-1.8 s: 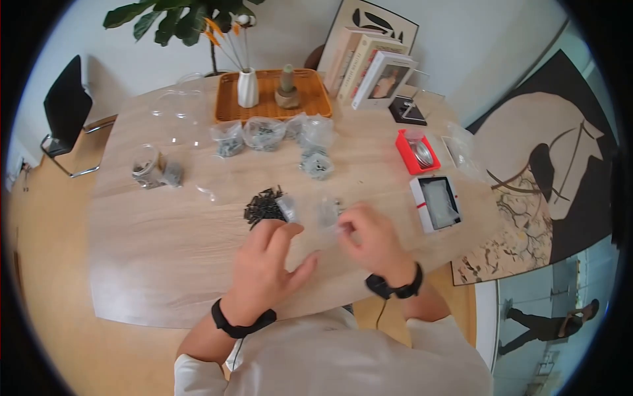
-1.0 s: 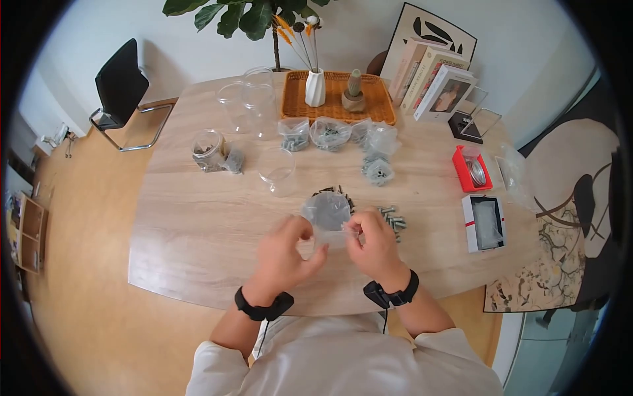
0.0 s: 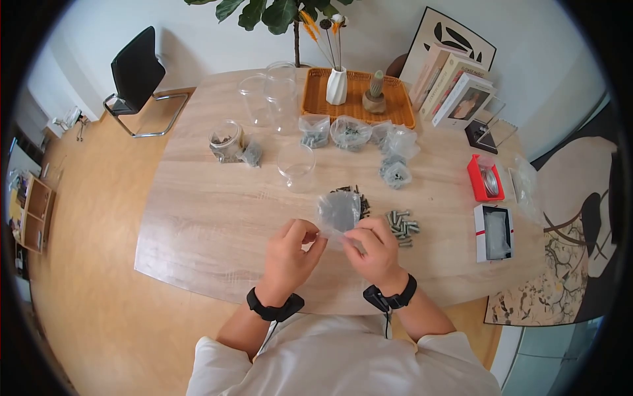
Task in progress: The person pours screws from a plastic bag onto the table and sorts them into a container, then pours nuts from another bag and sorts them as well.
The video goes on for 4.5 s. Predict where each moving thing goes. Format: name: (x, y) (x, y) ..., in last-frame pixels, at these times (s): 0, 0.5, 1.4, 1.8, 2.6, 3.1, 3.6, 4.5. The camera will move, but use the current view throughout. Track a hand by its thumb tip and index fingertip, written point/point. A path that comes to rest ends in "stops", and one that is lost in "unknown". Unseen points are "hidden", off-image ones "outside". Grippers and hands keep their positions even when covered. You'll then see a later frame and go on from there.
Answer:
small clear plastic bag: (338, 215) (326, 214) (337, 198) (335, 201) (317, 229) (361, 201) (381, 189) (390, 189)
left hand: (324, 235)/(315, 232) (316, 235)/(313, 234) (320, 208)/(313, 212) (326, 214)/(315, 219) (304, 240)/(298, 244) (352, 212)/(341, 213) (366, 180)/(367, 176) (376, 183)/(379, 178)
right hand: (346, 236)/(353, 233) (348, 229)/(352, 225) (355, 209)/(364, 207) (353, 211)/(361, 213) (342, 250)/(349, 241) (376, 214)/(382, 206) (405, 198)/(408, 188) (420, 200)/(419, 191)

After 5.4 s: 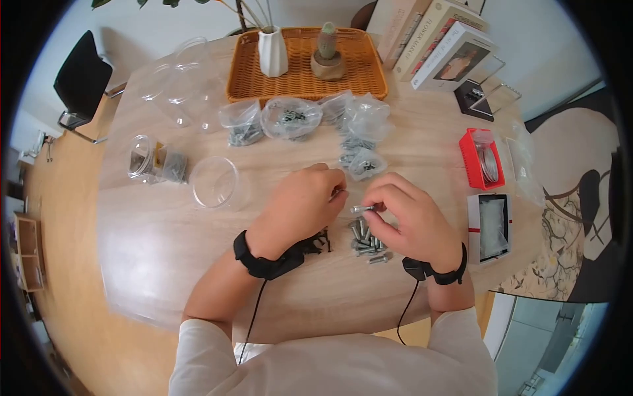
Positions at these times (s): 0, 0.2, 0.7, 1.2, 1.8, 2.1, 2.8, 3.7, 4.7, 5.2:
silver hex bolt: (364, 209) (353, 205) hidden hidden (365, 220) (369, 210) (377, 191) (353, 207) stops
left hand: (343, 194)/(337, 189) (343, 193)/(338, 190) (342, 184)/(338, 182) (342, 194)/(341, 179) (345, 203)/(337, 188) (350, 203)/(341, 187) (346, 195)/(343, 182) (341, 199)/(339, 184) (352, 255)/(356, 248) (357, 254)/(357, 246)
right hand: (371, 219)/(373, 208) (357, 214)/(358, 204) (369, 237)/(357, 223) (375, 234)/(367, 220) (377, 228)/(368, 218) (377, 219)/(370, 205) (383, 198)/(379, 181) (390, 210)/(391, 201) (392, 230)/(386, 222) (378, 208)/(385, 200)

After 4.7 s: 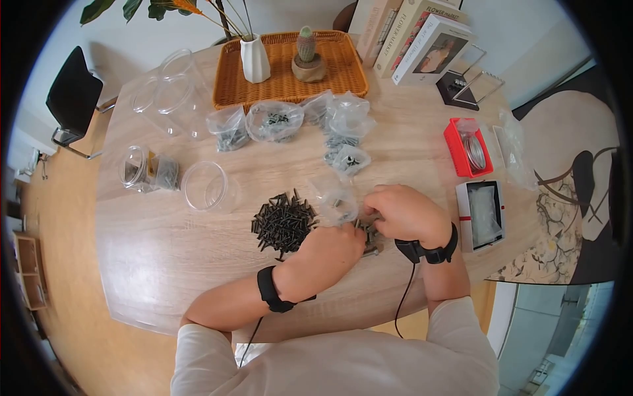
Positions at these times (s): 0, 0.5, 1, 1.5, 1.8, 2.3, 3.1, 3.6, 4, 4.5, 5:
silver hex bolt: hidden hidden (326, 223) (328, 206) (335, 211) (346, 202) hidden hidden hidden hidden hidden
left hand: (342, 249)/(345, 242) (346, 248)/(346, 240) (311, 225)/(319, 215) (316, 214)/(321, 203) (332, 218)/(335, 205) (343, 208)/(351, 191) (321, 212)/(321, 203) (321, 213)/(314, 194) (320, 219)/(317, 201) (320, 215)/(318, 201) (337, 240)/(342, 236)
right hand: (380, 223)/(374, 215) (362, 200)/(368, 192) (350, 202)/(359, 188) (353, 184)/(361, 177) (352, 187)/(361, 178) (352, 191)/(358, 176) (359, 182)/(359, 176) (353, 211)/(350, 205) (355, 208)/(353, 204) (356, 202)/(351, 195) (394, 227)/(389, 215)

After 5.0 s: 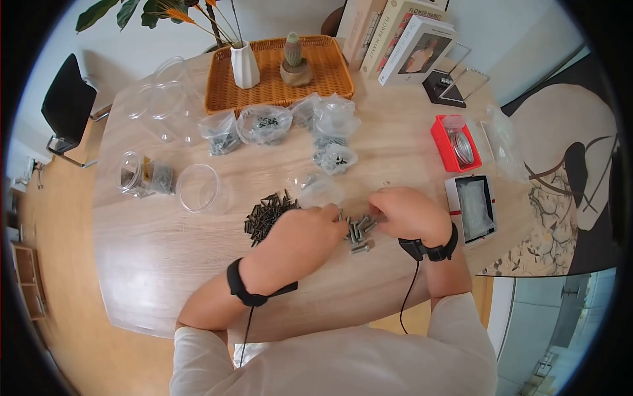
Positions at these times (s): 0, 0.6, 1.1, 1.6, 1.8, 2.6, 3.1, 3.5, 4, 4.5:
silver hex bolt: (370, 225) (370, 225) (360, 206) hidden hidden hidden hidden hidden hidden hidden
silver hex bolt: hidden hidden (302, 208) hidden hidden hidden (294, 183) (294, 180) (282, 169) (320, 205)
left hand: (327, 236)/(331, 232) (329, 244)/(329, 238) (294, 217)/(299, 205) (298, 196)/(293, 185) (306, 201)/(294, 191) (304, 190)/(294, 183) (300, 185)/(291, 182) (300, 182)/(290, 180) (286, 178)/(292, 164) (310, 211)/(331, 183)
right hand: (383, 223)/(378, 211) (379, 226)/(378, 216) (369, 214)/(371, 203) (332, 202)/(331, 189) (336, 199)/(337, 182) (335, 186)/(337, 180) (337, 205)/(324, 193) (330, 209)/(325, 203) (337, 196)/(333, 185) (335, 191)/(333, 172)

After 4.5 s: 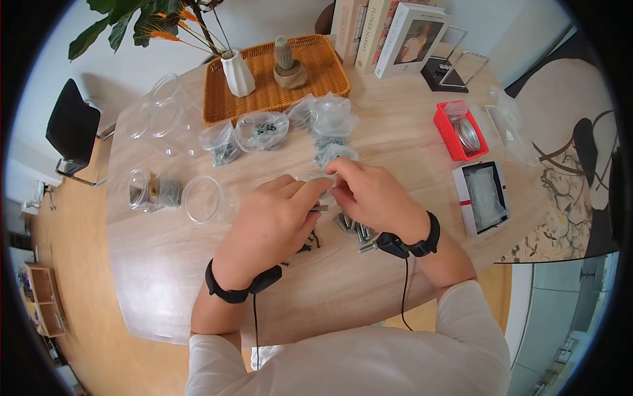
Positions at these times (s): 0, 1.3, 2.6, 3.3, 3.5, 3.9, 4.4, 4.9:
small clear plastic bag: (323, 191) (320, 191) (307, 191) (307, 191) (307, 191) (312, 194) (320, 188) (323, 187)
silver hex bolt: hidden hidden (345, 218) hidden hidden hidden (319, 212) hidden
left hand: (310, 214)/(328, 185) (301, 193)/(303, 173) (332, 240)/(335, 232) (310, 239)/(305, 230) (313, 248)/(307, 239) (312, 247)/(307, 237) (315, 224)/(316, 215) (315, 205)/(316, 202)
right hand: (336, 192)/(332, 173) (348, 196)/(342, 171) (375, 224)/(369, 217) (332, 198)/(326, 187) (330, 195)/(322, 187) (335, 198)/(330, 187) (331, 192)/(330, 175) (334, 191)/(330, 172)

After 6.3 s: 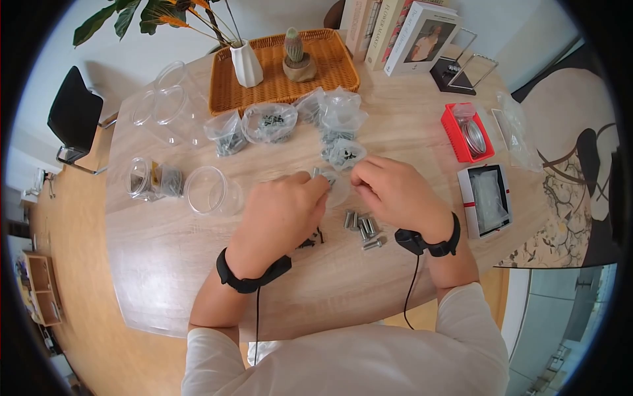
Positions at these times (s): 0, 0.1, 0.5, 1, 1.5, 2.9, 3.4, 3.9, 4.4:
left hand: (314, 196)/(319, 190) (326, 214)/(331, 207) (345, 233)/(353, 224) (335, 228)/(338, 221) (336, 234)/(337, 225) (335, 237)/(338, 231) (334, 244)/(341, 235) (321, 204)/(330, 185) (328, 193)/(322, 165)
right hand: (363, 187)/(360, 182) (369, 196)/(369, 190) (369, 222)/(371, 214) (367, 220)/(368, 213) (359, 201)/(352, 190) (346, 185)/(345, 173) (344, 179)/(341, 169) (345, 184)/(341, 168) (340, 186)/(332, 170)

